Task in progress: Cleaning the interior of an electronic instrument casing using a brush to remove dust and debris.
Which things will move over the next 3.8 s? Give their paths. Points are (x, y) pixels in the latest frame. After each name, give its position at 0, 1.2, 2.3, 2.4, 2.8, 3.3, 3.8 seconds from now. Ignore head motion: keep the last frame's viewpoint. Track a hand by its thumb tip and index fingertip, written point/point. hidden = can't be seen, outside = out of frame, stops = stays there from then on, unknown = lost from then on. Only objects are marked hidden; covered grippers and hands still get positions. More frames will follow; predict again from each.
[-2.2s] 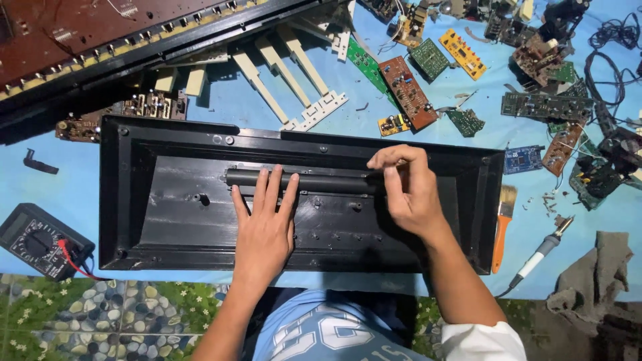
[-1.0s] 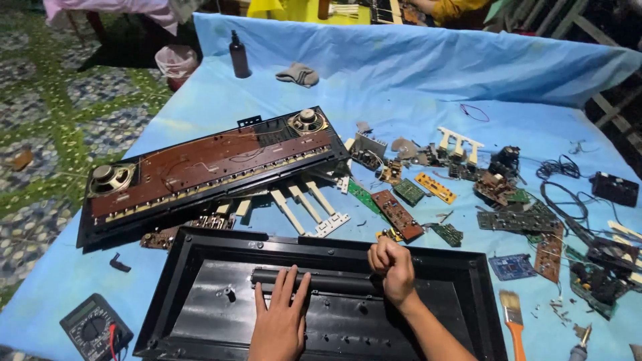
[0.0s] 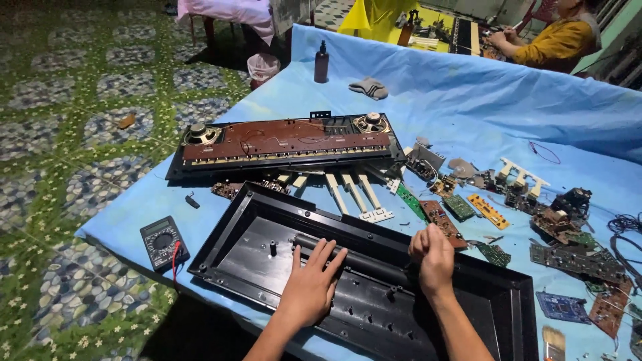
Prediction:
right hand: (433, 226)/(429, 249) (433, 228)/(416, 229) (434, 228)/(422, 227) (432, 228)/(427, 231) (432, 230)/(421, 227) (432, 229)/(412, 230) (432, 228)/(413, 224)

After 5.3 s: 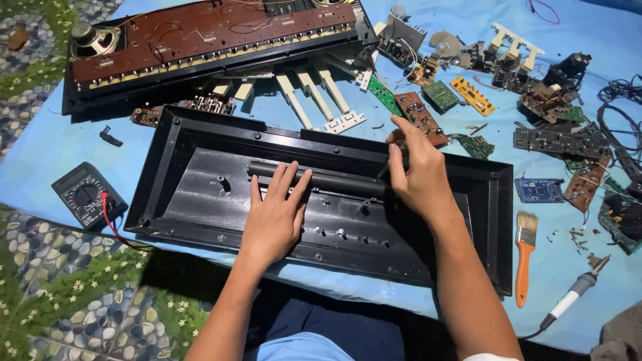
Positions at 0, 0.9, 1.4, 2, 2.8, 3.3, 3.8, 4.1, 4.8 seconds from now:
small dark screwdriver with metal cap: (390, 160) (395, 163) (396, 162) (384, 171) (456, 198) (453, 200) (491, 173) (585, 240) (579, 260)
left hand: (301, 205)/(310, 173) (301, 206)/(310, 173) (300, 206)/(311, 173) (302, 205)/(311, 174) (302, 208)/(311, 175) (301, 207)/(310, 175) (309, 214)/(317, 178) stops
right hand: (393, 143)/(390, 117) (389, 169)/(397, 149) (391, 164)/(402, 151) (389, 164)/(389, 154) (378, 177)/(389, 182) (379, 178)/(387, 182) (468, 174)/(471, 178) (564, 237)/(579, 245) (544, 249)/(563, 259)

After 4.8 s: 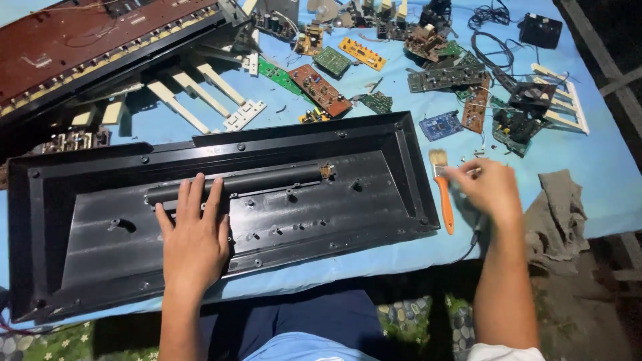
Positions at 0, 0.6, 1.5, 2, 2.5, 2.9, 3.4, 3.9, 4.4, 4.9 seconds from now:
orange-handled paintbrush: (443, 189) (516, 157) (446, 219) hidden hidden hidden hidden hidden hidden hidden
small dark screwdriver with metal cap: (471, 172) (535, 163) (296, 113) (117, 166) (108, 169) (110, 173) (119, 171) (121, 173) (117, 169) (126, 174)
left hand: (227, 220)/(216, 179) (227, 221)/(217, 182) (226, 225)/(215, 187) (207, 226)/(204, 192) (203, 223)/(208, 218) (219, 231)/(208, 195) (206, 230)/(197, 192) (211, 229)/(204, 198) (215, 227)/(211, 213) (215, 222)/(208, 213)
right hand: (445, 172)/(461, 175) (512, 166)/(525, 166) (283, 103)/(273, 105) (100, 168)/(90, 154) (99, 171)/(77, 151) (108, 174)/(86, 152) (116, 174)/(100, 155) (110, 179)/(111, 168) (108, 172)/(123, 159) (111, 172)/(127, 150)

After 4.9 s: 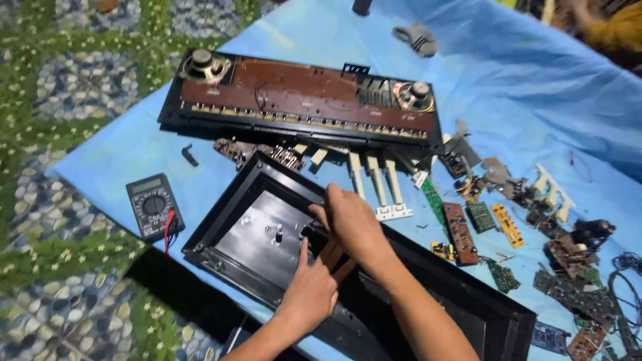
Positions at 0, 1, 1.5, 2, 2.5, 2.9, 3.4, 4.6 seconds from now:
small dark screwdriver with metal cap: (321, 218) (323, 209) (328, 205) (325, 207) (327, 195) stops
left hand: (334, 290)/(332, 276) (340, 283)/(327, 283) (342, 279)/(334, 275) (340, 281)/(347, 255) (339, 279)/(342, 260) (343, 279)/(358, 255) (341, 280)/(355, 249) (333, 279)/(341, 256)
right hand: (314, 209)/(336, 204) (340, 178)/(327, 192) (328, 179)/(349, 185) (325, 189)/(342, 189) (326, 201)/(328, 191) (324, 198)/(329, 194) (317, 196)/(334, 183) (323, 190)/(336, 186)

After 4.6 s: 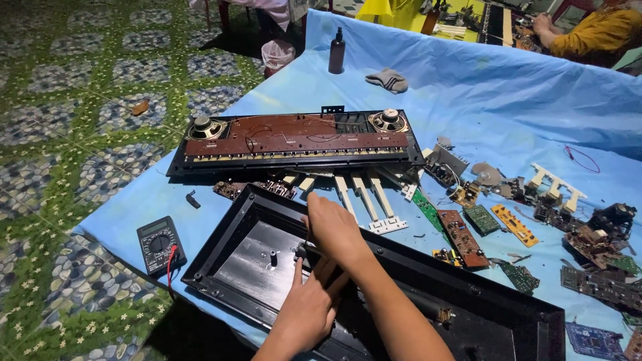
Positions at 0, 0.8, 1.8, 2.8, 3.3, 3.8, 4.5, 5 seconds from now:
small dark screwdriver with metal cap: (310, 227) (306, 224) (303, 224) (307, 229) hidden hidden hidden outside
left hand: (331, 310)/(337, 285) (330, 308)/(333, 287) (329, 307)/(327, 295) (340, 299)/(337, 286) (343, 298)/(342, 283) (344, 301)/(352, 270) (341, 305)/(345, 284) (351, 312)/(365, 275)
right hand: (306, 217)/(317, 212) (305, 221)/(314, 215) (304, 222)/(307, 213) (317, 239)/(305, 238) (324, 240)/(305, 236) (316, 236)/(306, 239) (330, 248)/(314, 232) (633, 343)/(632, 333)

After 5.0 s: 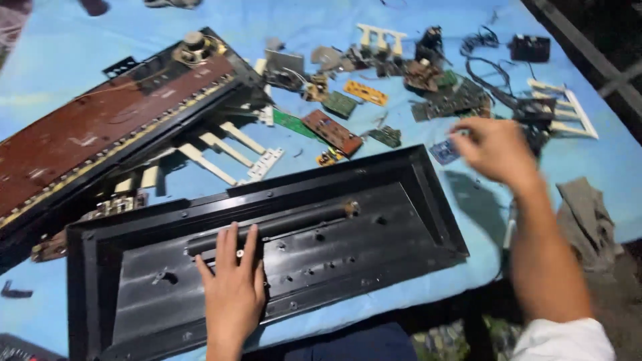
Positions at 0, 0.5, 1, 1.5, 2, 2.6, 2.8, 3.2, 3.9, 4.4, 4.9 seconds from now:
long black plastic battery cover: (273, 228) (273, 228) (273, 228) (273, 228) (276, 221) (369, 112) (380, 117) (378, 118) (380, 128) stops
small dark screwdriver with metal cap: (462, 132) (530, 187) hidden hidden hidden hidden hidden hidden hidden hidden hidden
left hand: (263, 267)/(253, 228) (259, 268)/(251, 227) (257, 270)/(250, 229) (260, 269)/(247, 231) (248, 293)/(247, 270) (254, 311)/(252, 286) (251, 308)/(251, 284) (252, 310)/(252, 286) (228, 333)/(210, 324) (168, 333)/(124, 327) (154, 360)/outside
right hand: (458, 141)/(455, 133) (519, 190)/(519, 186) (488, 181)/(484, 169) (341, 226)/(331, 199) (335, 212)/(329, 194) (421, 130)/(418, 121) (431, 139)/(435, 124) (432, 139)/(435, 126) (473, 173)/(481, 149) (469, 185)/(474, 166) (528, 229)/(548, 234)

